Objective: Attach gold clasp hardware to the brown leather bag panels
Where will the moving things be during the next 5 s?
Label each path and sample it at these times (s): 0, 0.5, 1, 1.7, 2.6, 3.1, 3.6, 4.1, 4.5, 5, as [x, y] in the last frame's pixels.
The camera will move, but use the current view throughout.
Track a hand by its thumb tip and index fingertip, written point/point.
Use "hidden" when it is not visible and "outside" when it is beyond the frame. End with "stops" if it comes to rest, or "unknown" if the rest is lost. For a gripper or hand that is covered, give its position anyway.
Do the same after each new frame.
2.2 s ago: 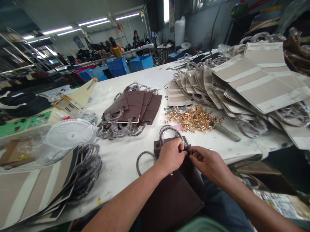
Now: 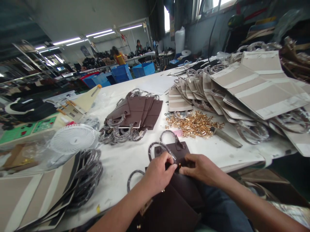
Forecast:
brown leather bag with handles: [170, 203] [164, 203] [167, 194] [168, 196] [164, 203] [160, 205] stops
small gold clasp: hidden hidden hidden [193, 140] [162, 157] [158, 159] stops
left hand: [174, 165]/[172, 165] [164, 162]/[162, 166] [162, 164]/[154, 159] [162, 158]/[159, 155] [154, 158]/[155, 151] [154, 159]/[154, 149] [155, 159]/[155, 149] stops
right hand: [180, 169]/[187, 169] [171, 177]/[174, 177] [189, 137]/[190, 136] [193, 141]/[193, 141] [162, 159]/[163, 154] [158, 161]/[158, 157] stops

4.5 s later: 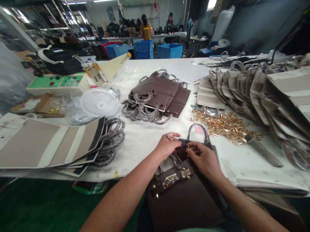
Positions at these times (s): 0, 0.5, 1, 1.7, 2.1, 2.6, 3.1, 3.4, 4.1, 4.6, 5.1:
brown leather bag with handles: [180, 190] [181, 190] [181, 190] [189, 175] [198, 174] [195, 172] [197, 176] [195, 178] [193, 179] [195, 182] [196, 183]
small gold clasp: [187, 146] [186, 146] [185, 147] [181, 143] hidden hidden hidden hidden hidden hidden hidden
small gold clasp: hidden hidden hidden hidden [211, 129] [226, 139] [222, 149] [208, 151] [219, 143] [216, 149] [221, 151]
left hand: [182, 144]/[182, 138] [182, 145]/[182, 138] [182, 147]/[183, 138] [177, 140]/[180, 135] [198, 140]/[204, 132] [203, 143]/[207, 136] [206, 142]/[208, 141] [210, 143]/[212, 145] [207, 152]/[204, 144] [209, 155]/[203, 148] [208, 154]/[206, 150]
right hand: [187, 148]/[187, 146] [186, 148]/[185, 146] [186, 149]/[184, 149] [199, 141]/[197, 140] [210, 131]/[212, 130] [230, 140]/[223, 141] [223, 151]/[219, 151] [211, 153]/[207, 150] [220, 143]/[217, 142] [219, 152]/[214, 147] [222, 154]/[218, 151]

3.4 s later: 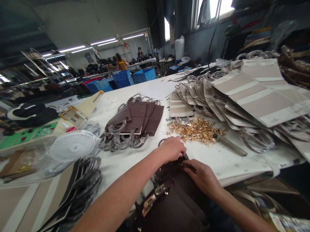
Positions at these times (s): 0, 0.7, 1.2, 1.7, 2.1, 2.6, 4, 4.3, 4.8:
brown leather bag with handles: [172, 201] [172, 202] [174, 205] [174, 206] [174, 206] [175, 201] [176, 209] [177, 209] [173, 216]
small gold clasp: [183, 165] [190, 153] [189, 160] [191, 162] [190, 162] [191, 161] [192, 165] [192, 165] hidden
left hand: [182, 156]/[183, 158] [182, 166]/[179, 158] [184, 169]/[179, 162] [183, 168]/[182, 164] [184, 168]/[183, 163] [185, 167]/[188, 160] [187, 170]/[187, 164] [188, 171]/[188, 165] [148, 163]/[145, 153]
right hand: [186, 167]/[182, 164] [189, 154]/[189, 153] [191, 163]/[187, 159] [191, 165]/[190, 163] [190, 167]/[189, 164] [191, 164]/[191, 162] [192, 168]/[186, 156] [193, 168]/[187, 160] [193, 157]/[194, 150]

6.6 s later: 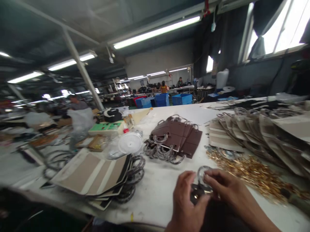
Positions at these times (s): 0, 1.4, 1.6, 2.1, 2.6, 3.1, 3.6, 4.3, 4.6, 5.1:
brown leather bag with handles: [211, 209] hidden hidden hidden outside outside [229, 231] [227, 231] [228, 231] outside
small gold clasp: hidden hidden hidden hidden outside [212, 207] [237, 199] [229, 197] [229, 199] [232, 201]

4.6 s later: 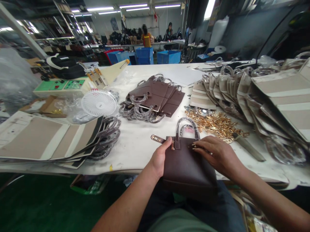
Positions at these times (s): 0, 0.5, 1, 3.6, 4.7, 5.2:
brown leather bag with handles: [188, 168] [192, 168] [191, 169] [151, 149] [190, 161] [190, 161]
beige striped bag panel: [50, 137] [50, 137] [50, 137] [50, 137] [24, 138] [38, 136]
left hand: [172, 138]/[185, 144] [177, 140]/[189, 145] [178, 141]/[189, 146] unknown

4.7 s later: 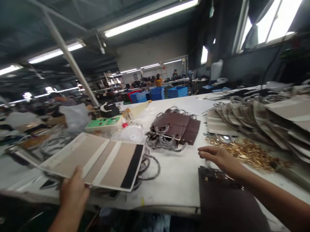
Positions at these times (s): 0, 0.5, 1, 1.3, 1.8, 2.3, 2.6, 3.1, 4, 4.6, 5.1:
beige striped bag panel: [94, 161] [102, 160] [110, 159] stops
small gold clasp: hidden hidden hidden [229, 182] [237, 213] outside [242, 231] [247, 231] [220, 178] [232, 177] [232, 176]
right hand: [202, 154]/[199, 153] [224, 151]/[219, 149] [220, 145]/[219, 149] [232, 177]/[234, 190] [245, 214]/[243, 222] outside outside [250, 225]/outside [225, 177]/[218, 175] [234, 180]/[226, 173] [233, 178]/[228, 173]

